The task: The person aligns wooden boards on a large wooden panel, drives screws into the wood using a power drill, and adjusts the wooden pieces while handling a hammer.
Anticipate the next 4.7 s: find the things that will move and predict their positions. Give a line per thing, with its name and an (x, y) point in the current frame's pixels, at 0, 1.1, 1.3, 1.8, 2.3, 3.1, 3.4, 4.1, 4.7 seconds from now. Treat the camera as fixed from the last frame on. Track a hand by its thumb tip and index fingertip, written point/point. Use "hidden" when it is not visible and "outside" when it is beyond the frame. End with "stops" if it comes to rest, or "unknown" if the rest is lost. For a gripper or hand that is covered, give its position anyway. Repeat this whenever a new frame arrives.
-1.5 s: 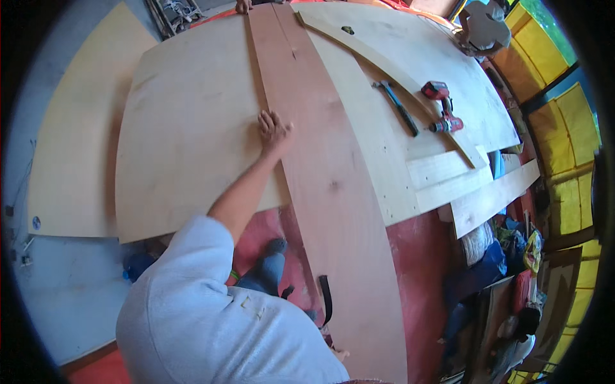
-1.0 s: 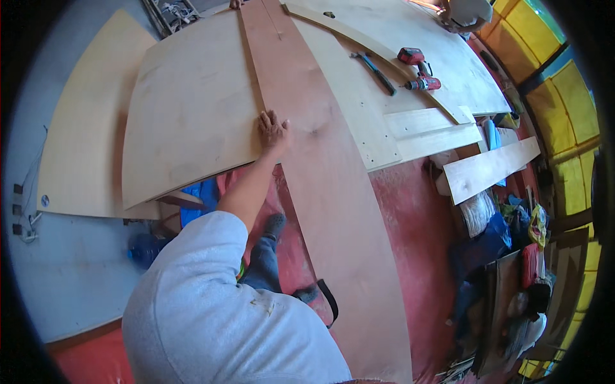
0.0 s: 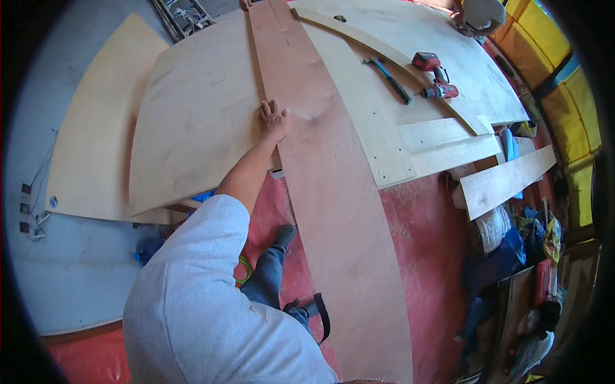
long reddish plywood board: (329, 182) (321, 138) (313, 125) (305, 100) (311, 104) (300, 95) (291, 80) (287, 57) (289, 77)
left hand: (287, 105)/(272, 95) (282, 76)/(270, 69) (273, 69)/(263, 61) (270, 50)/(259, 45) (296, 121)/(283, 106) (286, 98)/(275, 88) (280, 82)/(270, 72) (275, 51)/(266, 45) (291, 107)/(278, 93)
right hand: (385, 322)/(379, 323) (383, 292)/(375, 296) (379, 278)/(371, 285) (375, 261)/(366, 271) (374, 303)/(363, 307) (357, 316)/(356, 316) (350, 300)/(349, 299) (340, 229)/(339, 238) (356, 212)/(363, 204)

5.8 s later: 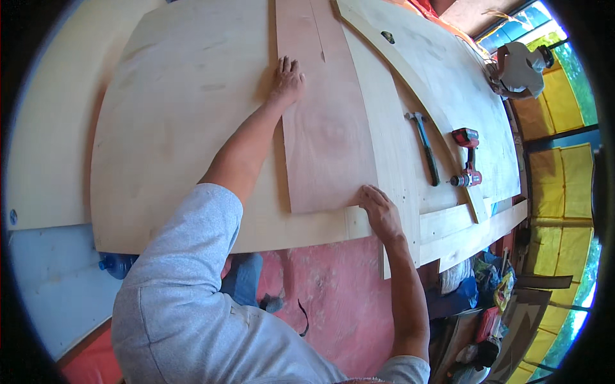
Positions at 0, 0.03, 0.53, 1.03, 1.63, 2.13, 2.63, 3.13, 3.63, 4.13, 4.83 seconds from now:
long reddish plywood board: (313, 62) (310, 60) (306, 40) (301, 23) (291, 22) (291, 12) (242, 10) (223, 7) (214, 24) (213, 88) (208, 137)
left hand: (299, 70)/(291, 56) (297, 67)/(290, 53) (298, 80)/(288, 64) (288, 146)/(289, 133) (281, 92)/(283, 83) (282, 61)/(284, 53) (214, 54)/(214, 48) (218, 79)/(190, 72) (221, 126)/(181, 117) (245, 248)/(200, 237) (237, 291)/(228, 284)
right hand: (365, 203)/(360, 197) (364, 199)/(359, 192) (358, 163)/(355, 153) (354, 143)/(348, 134) (345, 92)/(340, 86) (340, 61)/(337, 56) (397, 40)/(397, 36) (378, 294)/(377, 288) (347, 332)/(348, 327) (367, 139)/(366, 58) (300, 320)/(305, 308)

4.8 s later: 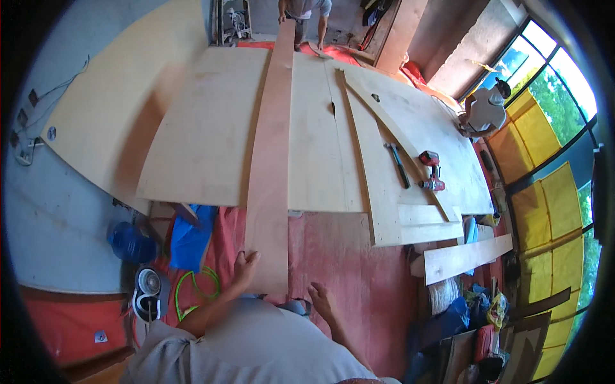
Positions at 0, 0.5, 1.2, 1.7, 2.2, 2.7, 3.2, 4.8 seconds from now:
long reddish plywood board: (272, 134) (284, 171) (302, 198) (302, 194) (304, 199) (299, 200) (299, 187) (300, 178)
left hand: (260, 251)/(250, 252) (286, 309)/(277, 307) (296, 271)/(296, 273) (293, 258)/(291, 263) (197, 293)/(190, 289) (227, 271)/(221, 266) (231, 257)/(226, 251) (230, 258)/(227, 256)
right hand: (308, 286)/(311, 281) (308, 321)/(308, 318) (340, 350)/(348, 344) (333, 372)/(327, 368) (335, 355)/(331, 348) (333, 356)/(333, 352) stops

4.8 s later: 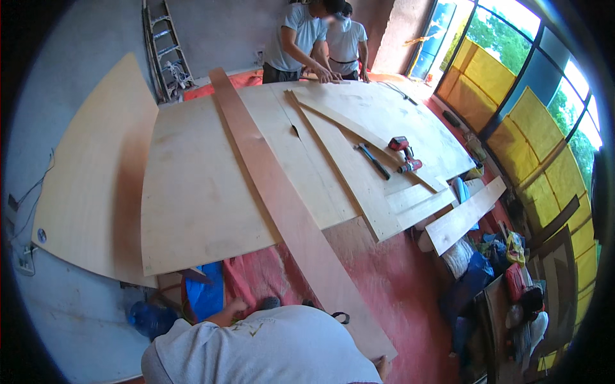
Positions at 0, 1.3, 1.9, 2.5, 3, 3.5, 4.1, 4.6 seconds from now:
long reddish plywood board: (286, 206) (285, 207) (286, 208) (286, 210) (295, 216) (292, 221) (284, 208) (284, 224)
left hand: (251, 303)/(248, 302) (252, 306)/(244, 305) (250, 307)/(244, 309) (250, 307)/(246, 306) (247, 312)/(245, 310) (250, 307)/(244, 306) (256, 309)/(254, 304) (309, 287)/(311, 290)
right hand: (383, 354)/(383, 351) (384, 352)/(384, 352) (383, 353)/(383, 352) (384, 353)/(385, 352) (386, 356)/(383, 353) (391, 356)/(384, 352) (391, 349)/(386, 350) (355, 332)/(356, 330)

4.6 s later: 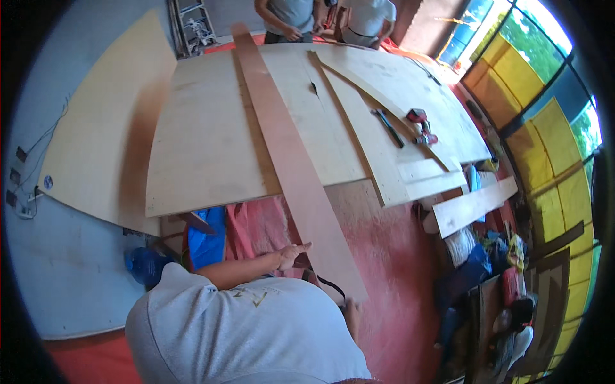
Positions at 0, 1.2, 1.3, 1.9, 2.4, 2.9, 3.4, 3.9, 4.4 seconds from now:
long reddish plywood board: (296, 173) (231, 161) stops
left hand: (310, 241)/(312, 246) (292, 230)/(285, 217) (321, 238)/(315, 226) (362, 228)/(353, 222) (368, 219)/(356, 219) (386, 225)/(372, 224) (380, 223)/(367, 224) (372, 234)/(361, 233) (411, 185)/(403, 184)
right hand: (347, 299)/(349, 297) (375, 285)/(370, 284) (379, 281)/(375, 279) (408, 283)/(404, 286) (428, 241)/(426, 245) (432, 236)/(434, 239) (435, 231)/(435, 232) (435, 148)/(431, 147) (427, 140)/(421, 141)

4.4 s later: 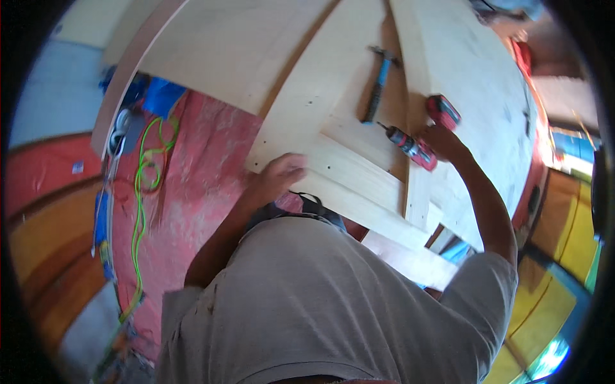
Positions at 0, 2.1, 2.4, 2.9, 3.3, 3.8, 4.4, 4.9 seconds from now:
red cordless drill: (430, 134) (363, 110) (354, 114) (348, 118) (351, 119) (355, 118) (364, 113) (364, 111)
left hand: (304, 169)/(305, 157) (320, 102)/(325, 101) (349, 78)/(338, 70) (358, 76)/(350, 83) (364, 77)/(354, 83) (366, 75)/(354, 80) (315, 103)/(317, 102) (314, 103)/(312, 103)
right hand: (428, 142)/(419, 136) (348, 118)/(349, 110) (348, 121)/(354, 118) (337, 115)/(347, 112) (337, 115)/(349, 112) (340, 115)/(352, 112) (346, 116)/(353, 113) (343, 118)/(348, 111)

